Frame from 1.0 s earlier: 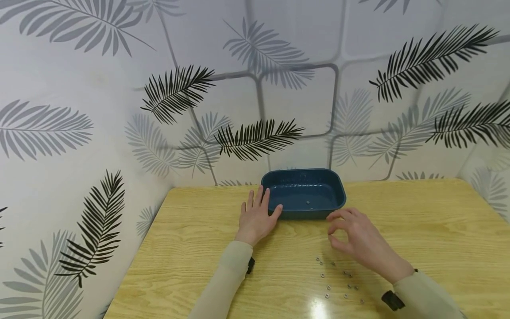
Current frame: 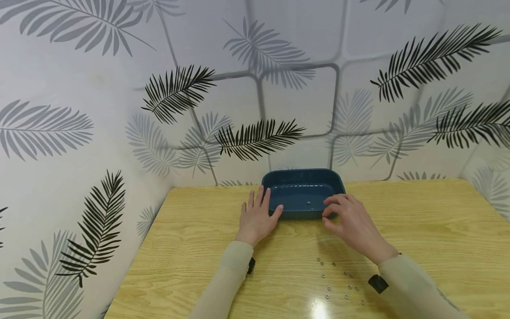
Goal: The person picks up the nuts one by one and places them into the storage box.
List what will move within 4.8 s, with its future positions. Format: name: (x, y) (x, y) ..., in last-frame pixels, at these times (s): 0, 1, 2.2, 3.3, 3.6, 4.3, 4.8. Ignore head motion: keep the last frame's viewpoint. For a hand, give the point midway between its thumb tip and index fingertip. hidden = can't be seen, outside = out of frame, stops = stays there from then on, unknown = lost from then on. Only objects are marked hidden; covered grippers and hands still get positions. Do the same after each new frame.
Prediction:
small metal nut: (323, 217) (314, 204) (307, 196) hidden hidden hidden hidden
right hand: (320, 214) (312, 203) (305, 195) (308, 196) (312, 198) (320, 202) (323, 212)

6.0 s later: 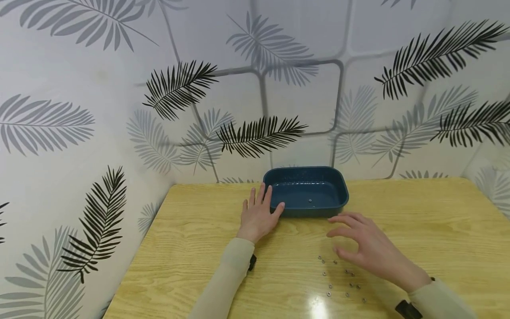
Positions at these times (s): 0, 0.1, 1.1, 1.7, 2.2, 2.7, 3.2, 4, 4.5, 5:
right hand: (325, 236) (324, 240) (325, 264) (324, 272) (322, 279) (319, 283) (316, 288) (325, 261) (323, 280) (320, 284)

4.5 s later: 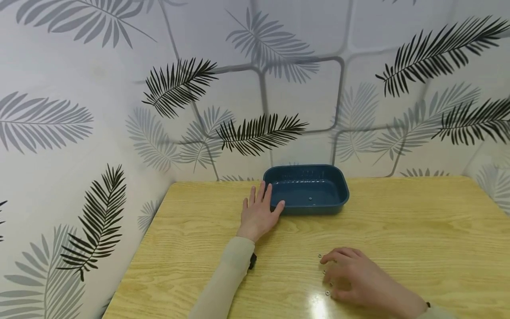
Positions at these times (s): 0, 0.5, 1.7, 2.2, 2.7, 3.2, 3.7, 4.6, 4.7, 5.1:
small metal nut: (328, 293) (328, 293) (326, 292) (327, 280) (329, 260) (326, 237) (322, 220) (313, 196) (312, 195) (308, 192)
right hand: (323, 278) (320, 283) (319, 282) (323, 272) (325, 253) (320, 232) (319, 217) (310, 194) (309, 193) (305, 190)

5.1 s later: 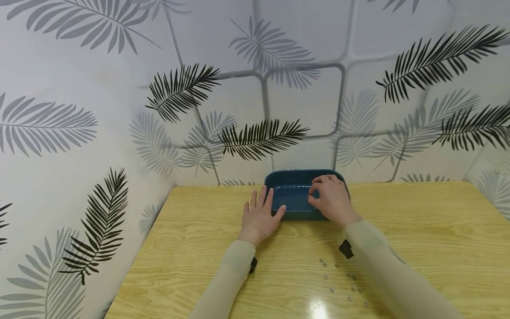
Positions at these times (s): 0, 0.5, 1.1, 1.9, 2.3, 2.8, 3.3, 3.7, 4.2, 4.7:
small metal nut: (309, 196) (307, 201) (303, 207) stops
right hand: (306, 194) (305, 194) (309, 192) (316, 202) (320, 214) (321, 227) (320, 245) (318, 254) stops

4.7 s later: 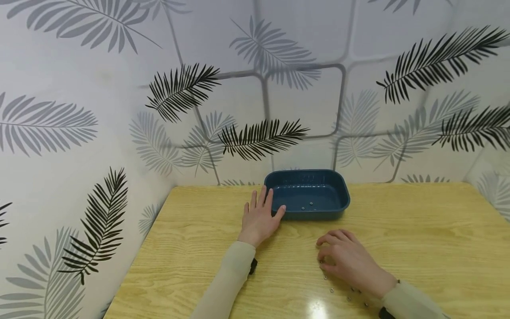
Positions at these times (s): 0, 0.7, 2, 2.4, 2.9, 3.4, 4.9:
small metal nut: (320, 261) (320, 261) (324, 254) (326, 248) (326, 238) (325, 225) (318, 198)
right hand: (316, 256) (317, 256) (321, 249) (322, 242) (322, 233) (321, 221) (315, 196)

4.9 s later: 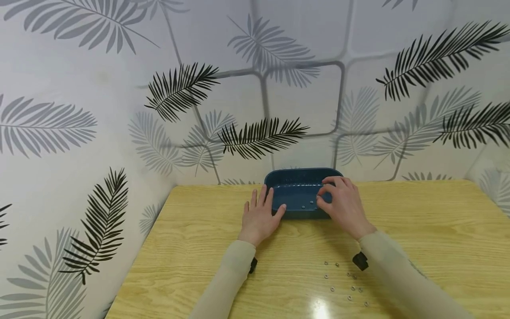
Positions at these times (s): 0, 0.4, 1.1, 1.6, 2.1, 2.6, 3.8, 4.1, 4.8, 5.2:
small metal nut: (318, 197) (314, 194) (312, 202) (310, 207) stops
right hand: (315, 195) (311, 192) (308, 192) (308, 189) (314, 193) (316, 197) (333, 220) (333, 229) (332, 245) (334, 255)

